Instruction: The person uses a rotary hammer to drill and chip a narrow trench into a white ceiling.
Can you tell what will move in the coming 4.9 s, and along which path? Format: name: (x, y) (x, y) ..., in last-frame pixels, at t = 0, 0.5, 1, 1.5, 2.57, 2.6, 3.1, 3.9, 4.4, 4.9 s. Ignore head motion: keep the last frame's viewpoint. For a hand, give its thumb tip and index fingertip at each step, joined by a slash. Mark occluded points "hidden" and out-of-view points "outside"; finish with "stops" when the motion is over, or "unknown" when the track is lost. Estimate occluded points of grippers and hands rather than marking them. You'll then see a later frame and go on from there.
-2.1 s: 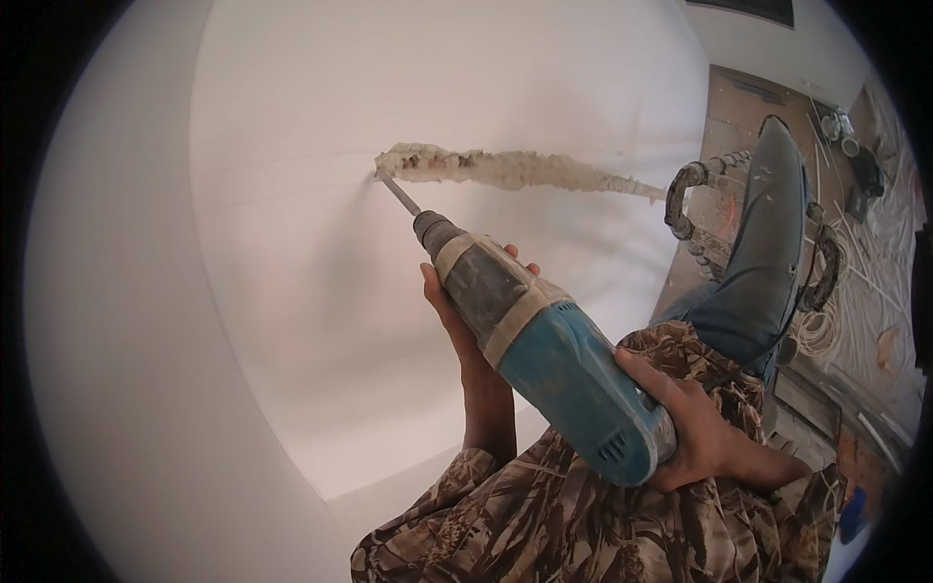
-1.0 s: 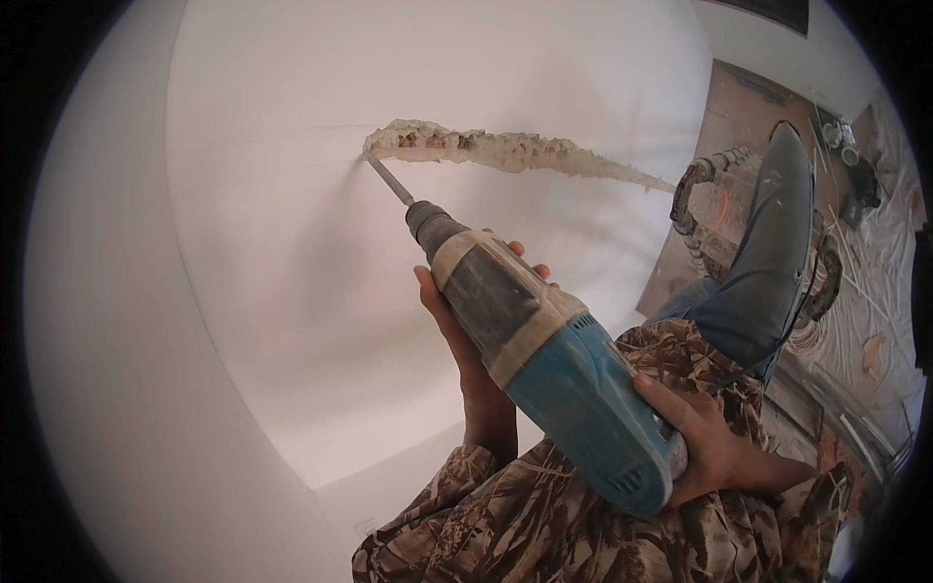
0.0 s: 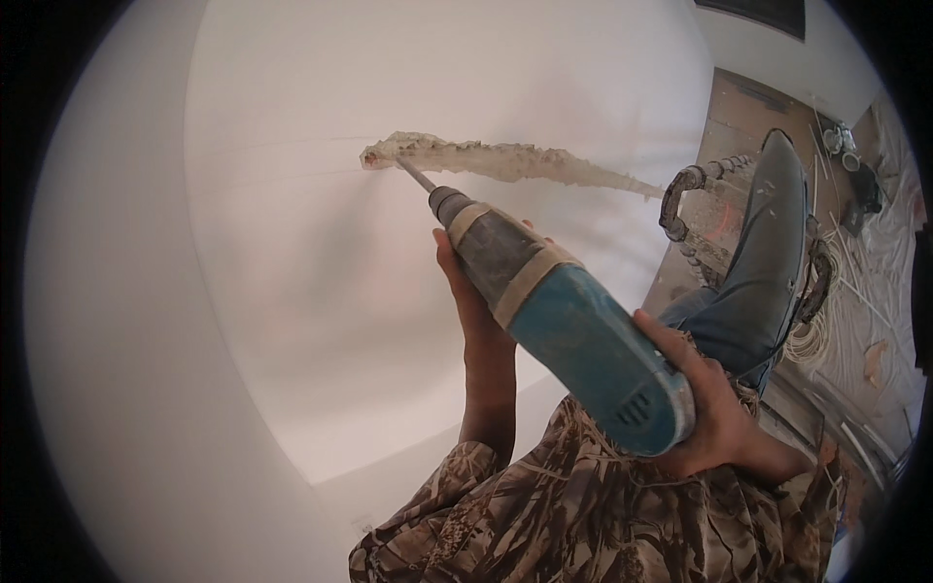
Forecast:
teal rotary hammer with chisel bit: (547, 306) (534, 266) (521, 175) (576, 241) (545, 264) (545, 268) (477, 312) (537, 336) (496, 333) (485, 312)
left hand: (433, 249)/(497, 220) (410, 214)/(479, 186) (390, 158)/(451, 131) (459, 201)/(509, 183) (429, 212)/(486, 195) (429, 218)/(488, 201) (393, 250)/(452, 220) (413, 272)/(486, 237) (381, 276)/(449, 233) (382, 256)/(448, 228)
right hand: (638, 446)/(638, 312) (669, 433)/(648, 259) (688, 371)/(626, 151) (685, 372)/(681, 231) (646, 390)/(640, 255) (645, 396)/(639, 261) (566, 452)/(533, 337) (635, 496)/(642, 358) (590, 487)/(581, 350) (576, 443)/(560, 323)

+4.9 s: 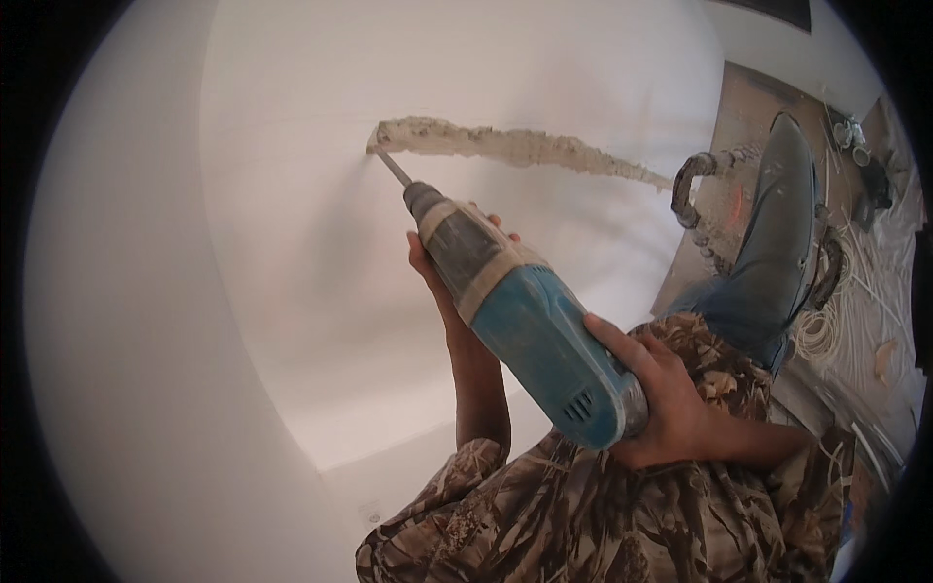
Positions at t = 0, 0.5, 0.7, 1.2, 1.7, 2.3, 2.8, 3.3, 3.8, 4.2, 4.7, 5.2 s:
teal rotary hammer with chisel bit: (510, 300) (521, 290) (506, 292) (489, 282) (509, 313) (492, 282) (512, 317) (500, 291) (549, 264) (506, 227) (545, 265) (513, 276)
left hand: (399, 243)/(468, 213) (398, 231)/(471, 195) (380, 236)/(454, 194) (376, 225)/(448, 190) (387, 259)/(457, 218) (380, 240)/(448, 205) (386, 266)/(456, 226) (384, 245)/(451, 209) (408, 216)/(471, 181) (390, 197)/(457, 160) (404, 217)/(472, 178) (379, 227)/(451, 184)
right hand: (604, 436)/(592, 311) (628, 438)/(615, 306) (621, 452)/(600, 307) (597, 446)/(585, 294) (619, 458)/(603, 328) (594, 441)/(581, 308) (625, 466)/(611, 333) (600, 436)/(579, 311) (669, 424)/(656, 272) (651, 387)/(611, 218) (671, 444)/(656, 277) (625, 452)/(608, 291)

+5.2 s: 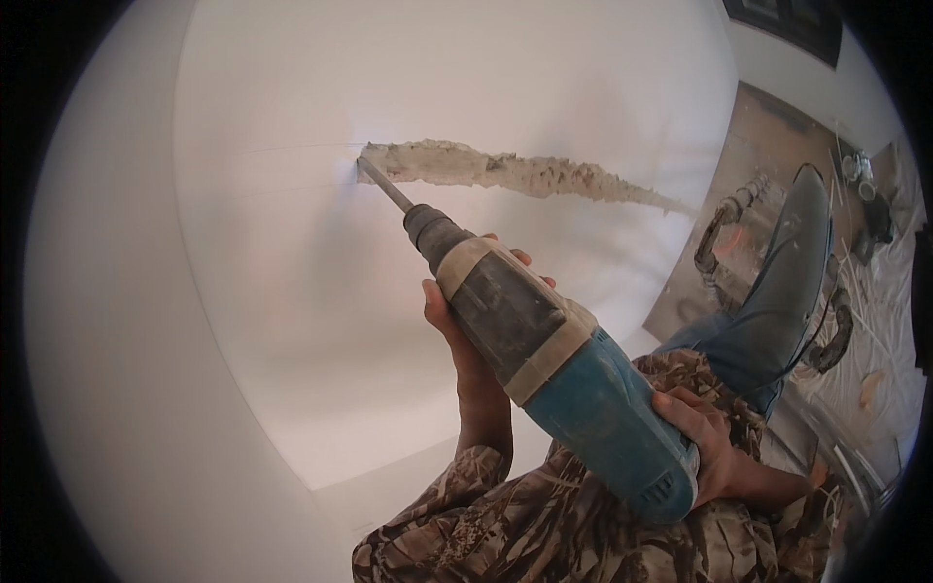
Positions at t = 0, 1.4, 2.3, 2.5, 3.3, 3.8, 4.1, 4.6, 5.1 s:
teal rotary hammer with chisel bit: (554, 360) (530, 360) (520, 364) (530, 340) (520, 370) (541, 396) (533, 398) (507, 404) (537, 409)
left hand: (405, 284)/(485, 236) (398, 299)/(470, 253) (381, 284)/(461, 237) (401, 285)/(470, 238) (367, 287)/(459, 228) (392, 311)/(474, 261) (392, 324)/(471, 273) (374, 321)/(453, 267) (386, 324)/(470, 269)
right hand: (638, 517)/(647, 387) (619, 498)/(625, 393) (615, 508)/(616, 403) (623, 498)/(630, 385) (627, 530)/(631, 414) (634, 520)/(640, 430) (628, 523)/(630, 435) (608, 525)/(602, 439) (632, 525)/(641, 442)

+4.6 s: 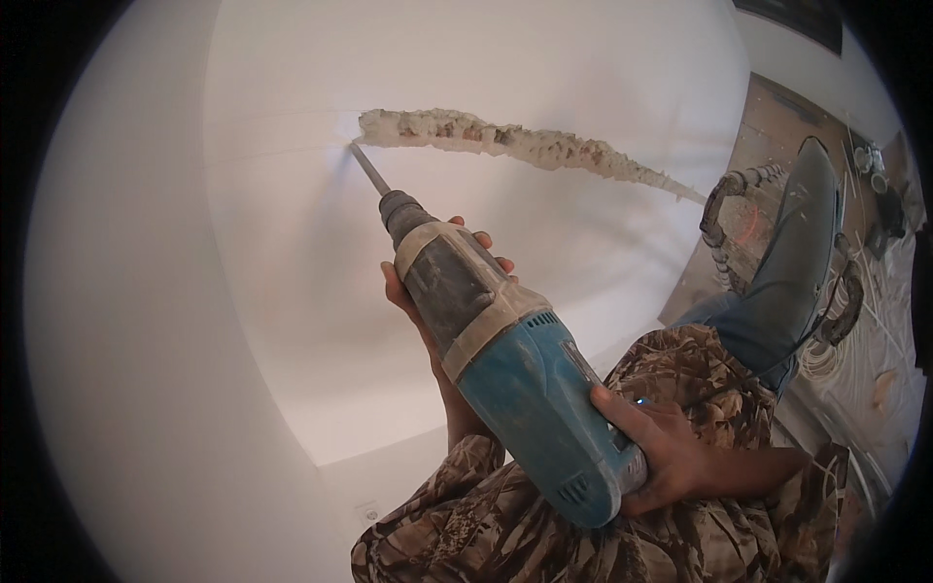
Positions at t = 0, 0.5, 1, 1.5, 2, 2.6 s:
teal rotary hammer with chisel bit: (494, 344) (524, 343) (517, 290) (565, 275) (551, 253) (522, 326)
left hand: (367, 264)/(446, 215) (376, 261)/(461, 211) (380, 216)/(457, 174) (424, 204)/(489, 171) (418, 200)/(478, 170) (390, 268)/(466, 214)
right hand: (607, 494)/(596, 379) (635, 493)/(638, 377) (634, 458)/(631, 311) (673, 448)/(675, 295) (664, 431)/(670, 272) (629, 484)/(625, 367)

